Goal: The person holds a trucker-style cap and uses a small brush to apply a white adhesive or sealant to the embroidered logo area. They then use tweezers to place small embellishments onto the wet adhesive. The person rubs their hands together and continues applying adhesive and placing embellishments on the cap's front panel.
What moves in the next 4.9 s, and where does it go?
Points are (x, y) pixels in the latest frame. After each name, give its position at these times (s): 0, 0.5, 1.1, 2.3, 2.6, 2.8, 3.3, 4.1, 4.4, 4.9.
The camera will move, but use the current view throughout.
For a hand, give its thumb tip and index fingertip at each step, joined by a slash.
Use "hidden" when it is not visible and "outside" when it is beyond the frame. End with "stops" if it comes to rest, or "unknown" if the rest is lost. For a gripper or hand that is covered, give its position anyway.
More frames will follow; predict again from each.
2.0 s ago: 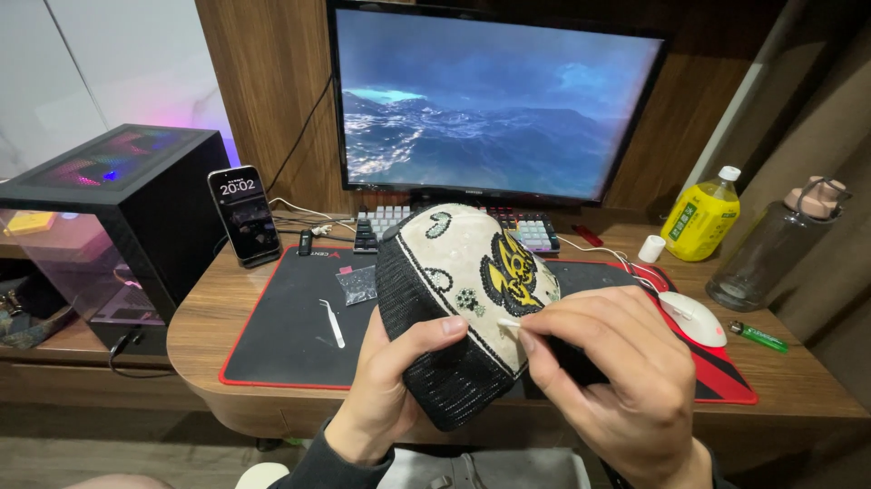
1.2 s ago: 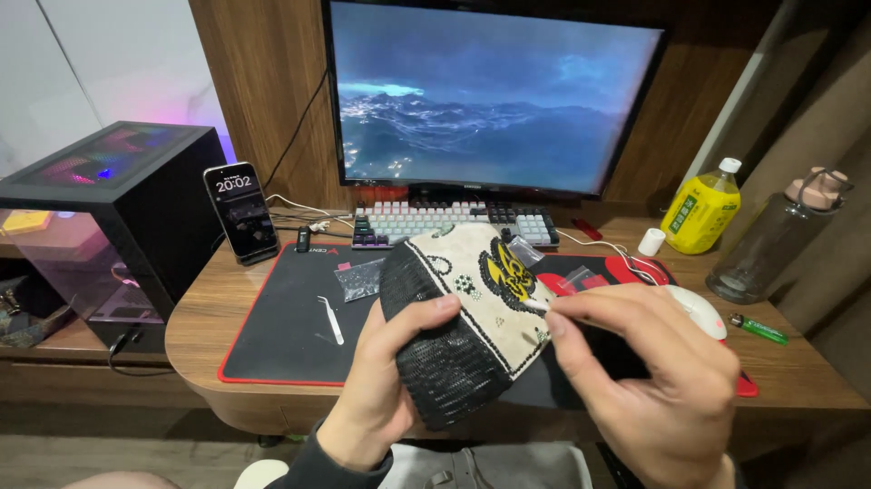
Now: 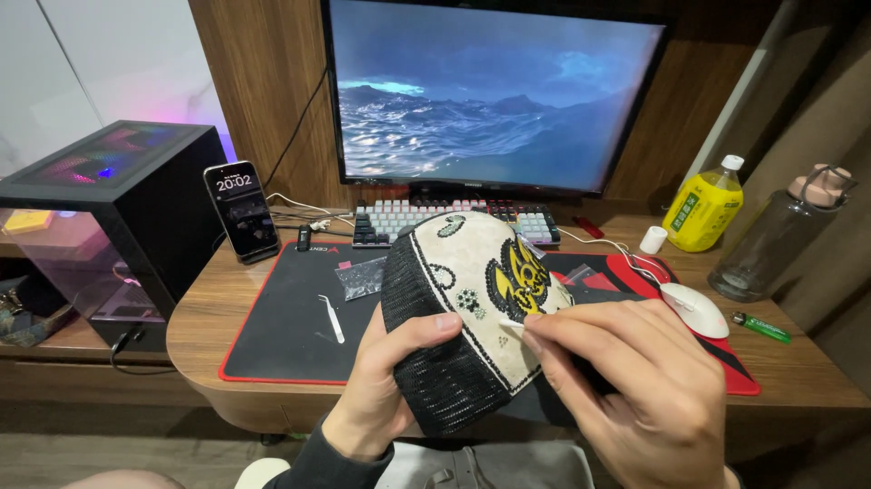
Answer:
black and cream trucker cap with yellow logo: (474, 318) (472, 318) (472, 318) (460, 308) (317, 237) (273, 225) (260, 224) (267, 223) (278, 224) (285, 225)
small white glue applicator stick: (513, 325) (511, 329) (508, 328) (528, 309) hidden hidden hidden hidden hidden hidden
white rhinestone picker pen with pink end: hidden hidden hidden hidden (490, 323) (490, 323) (484, 319) (457, 283) (452, 285) (450, 286)
left hand: (453, 321)/(468, 272) (452, 320)/(464, 270) (453, 321)/(464, 267) (447, 310)/(458, 260) (287, 214)/(282, 198) (235, 206)/(226, 205) (229, 203)/(204, 200) (240, 202)/(212, 196) (254, 203)/(224, 197) (256, 203)/(228, 197)
right hand: (530, 334)/(535, 329) (525, 338)/(533, 336) (526, 336)/(531, 329) (544, 313)/(548, 304) (560, 254)/(563, 255) (521, 301)/(526, 295) (490, 299)/(485, 273) (440, 286)/(439, 305) (438, 288)/(439, 307) (435, 291)/(437, 309)

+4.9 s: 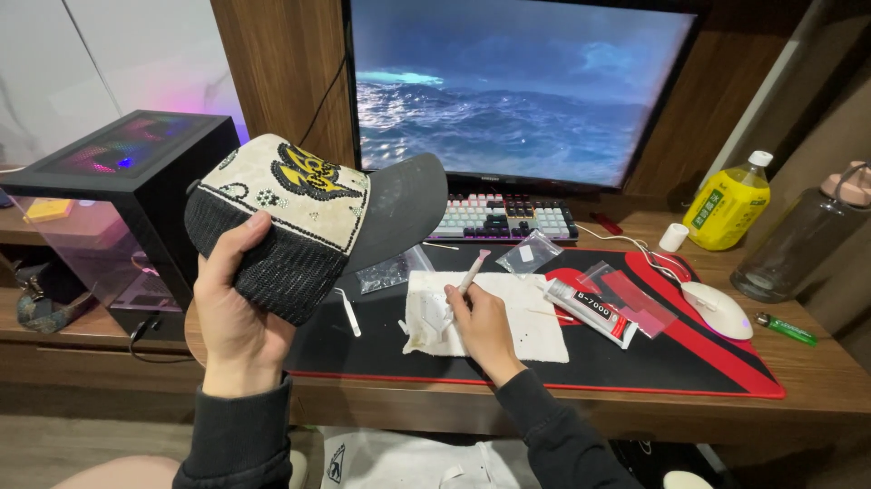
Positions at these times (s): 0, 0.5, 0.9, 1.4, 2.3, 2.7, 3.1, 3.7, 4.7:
black and cream trucker cap with yellow logo: (299, 221) (303, 223) (386, 243) (477, 286) (480, 289) (483, 289) (483, 290) (484, 290) (485, 269)
white rhinestone picker pen with pink end: (464, 284) (468, 282) (631, 232) (719, 298) (649, 339) (646, 339) (651, 338) (648, 337) (746, 288)
left hand: (270, 199)/(242, 193) (276, 202)/(248, 192) (364, 242)/(344, 204) (460, 309)/(463, 256) (466, 314)/(471, 263) (467, 314)/(472, 262) (468, 316)/(472, 264) (468, 316)/(475, 268) (462, 297)/(457, 246)
right hand: (448, 288)/(449, 306) (450, 287)/(450, 305) (608, 214)/(586, 241) (587, 307)/(581, 295) (540, 315)/(542, 306) (536, 316)/(541, 306) (542, 314)/(544, 306) (539, 316)/(541, 308) (686, 229)/(696, 212)

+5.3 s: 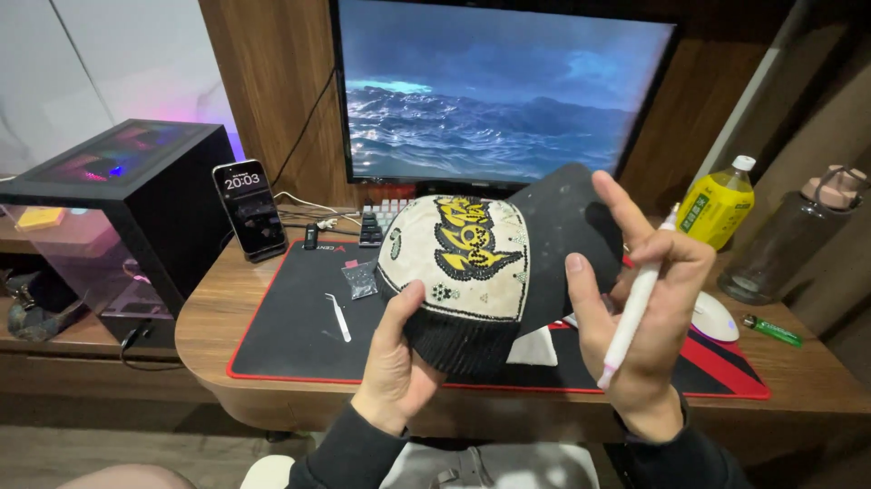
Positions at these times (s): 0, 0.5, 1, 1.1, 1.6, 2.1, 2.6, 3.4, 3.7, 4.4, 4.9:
black and cream trucker cap with yellow logo: (483, 272) (475, 271) (319, 198) (306, 195) (333, 210) (340, 213) (348, 218) (471, 263) stops
white rhinestone picker pen with pink end: (638, 299) (633, 288) (493, 291) (479, 295) (454, 286) (450, 287) (520, 262) (640, 368) (624, 360) (622, 359) (623, 353)
left hand: (420, 286)/(444, 257) (422, 280)/(434, 244) (268, 222)/(284, 186) (258, 220)/(274, 186) (312, 231)/(297, 197) (322, 233)/(301, 194) (331, 236)/(307, 195) (434, 297)/(416, 230) (435, 299)/(415, 232) (435, 299)/(419, 231) (435, 299)/(425, 231)
right hand: (580, 258)/(639, 267) (579, 258)/(634, 248) (466, 305)/(465, 307) (448, 305)/(449, 307) (433, 296)/(437, 306) (428, 303)/(432, 311) (488, 266)/(484, 273) (525, 334)/(523, 317) (518, 327)/(513, 313) stops

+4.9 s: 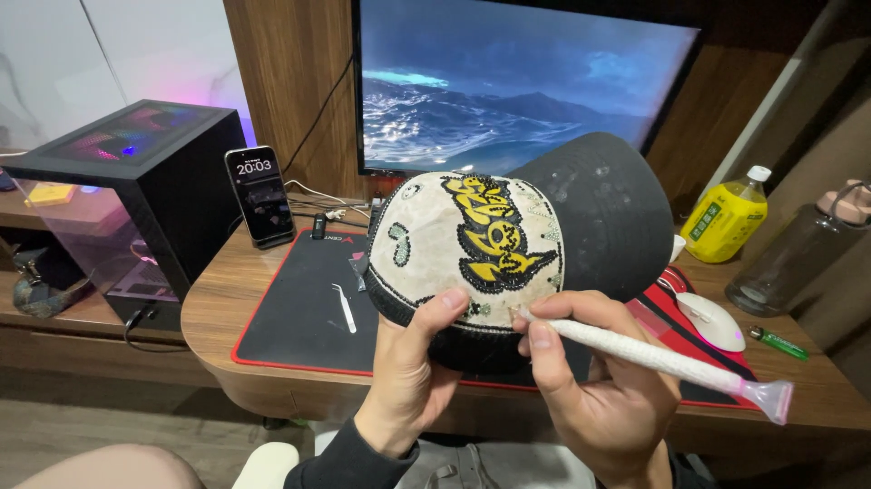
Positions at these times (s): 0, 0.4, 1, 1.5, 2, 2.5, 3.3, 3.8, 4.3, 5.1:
black and cream trucker cap with yellow logo: (497, 254) (496, 256) (492, 273) (488, 272) (392, 219) (361, 213) (365, 217) (367, 216) (368, 217) (408, 224)
white rhinestone picker pen with pink end: (651, 356) (650, 355) (751, 344) (740, 252) (509, 269) (459, 272) (457, 270) (459, 269) (490, 264) (579, 252)
left hand: (459, 292)/(449, 224) (458, 291)/(444, 225) (446, 278)/(440, 230) (447, 279)/(441, 233) (357, 226)/(355, 202) (324, 215)/(323, 189) (333, 214)/(320, 188) (334, 217)/(324, 189) (335, 216)/(323, 188) (400, 248)/(355, 201)
right hand: (538, 325)/(540, 311) (541, 322)/(540, 309) (660, 319)/(666, 305) (695, 234)/(689, 229) (476, 277)/(479, 280) (434, 281)/(438, 287) (434, 279)/(439, 287) (433, 280)/(438, 289) (460, 265)/(457, 274) (587, 239)/(572, 251)

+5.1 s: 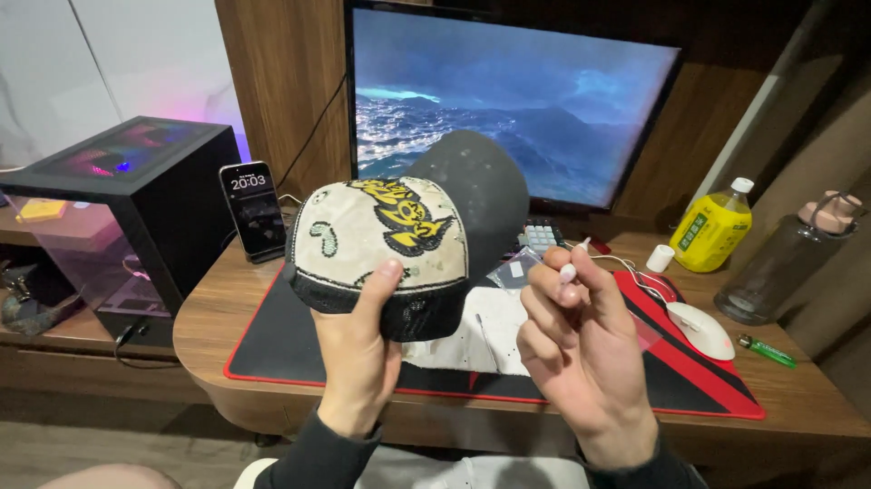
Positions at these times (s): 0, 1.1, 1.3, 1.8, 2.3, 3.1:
black and cream trucker cap with yellow logo: (401, 240) (459, 260) (461, 259) (458, 258) (459, 260) (474, 275)
white rhinestone picker pen with pink end: (572, 268) (611, 339) (607, 346) (602, 346) (596, 342) (692, 321)
left hand: (394, 265)/(348, 217) (433, 296)/(398, 235) (433, 298)/(396, 236) (434, 296)/(397, 232) (435, 295)/(405, 233) (429, 290)/(419, 239)
right hand: (580, 255)/(565, 267) (519, 312)/(514, 306) (515, 316)/(512, 308) (513, 316)/(510, 310) (508, 313)/(506, 308) (602, 300)/(595, 298)

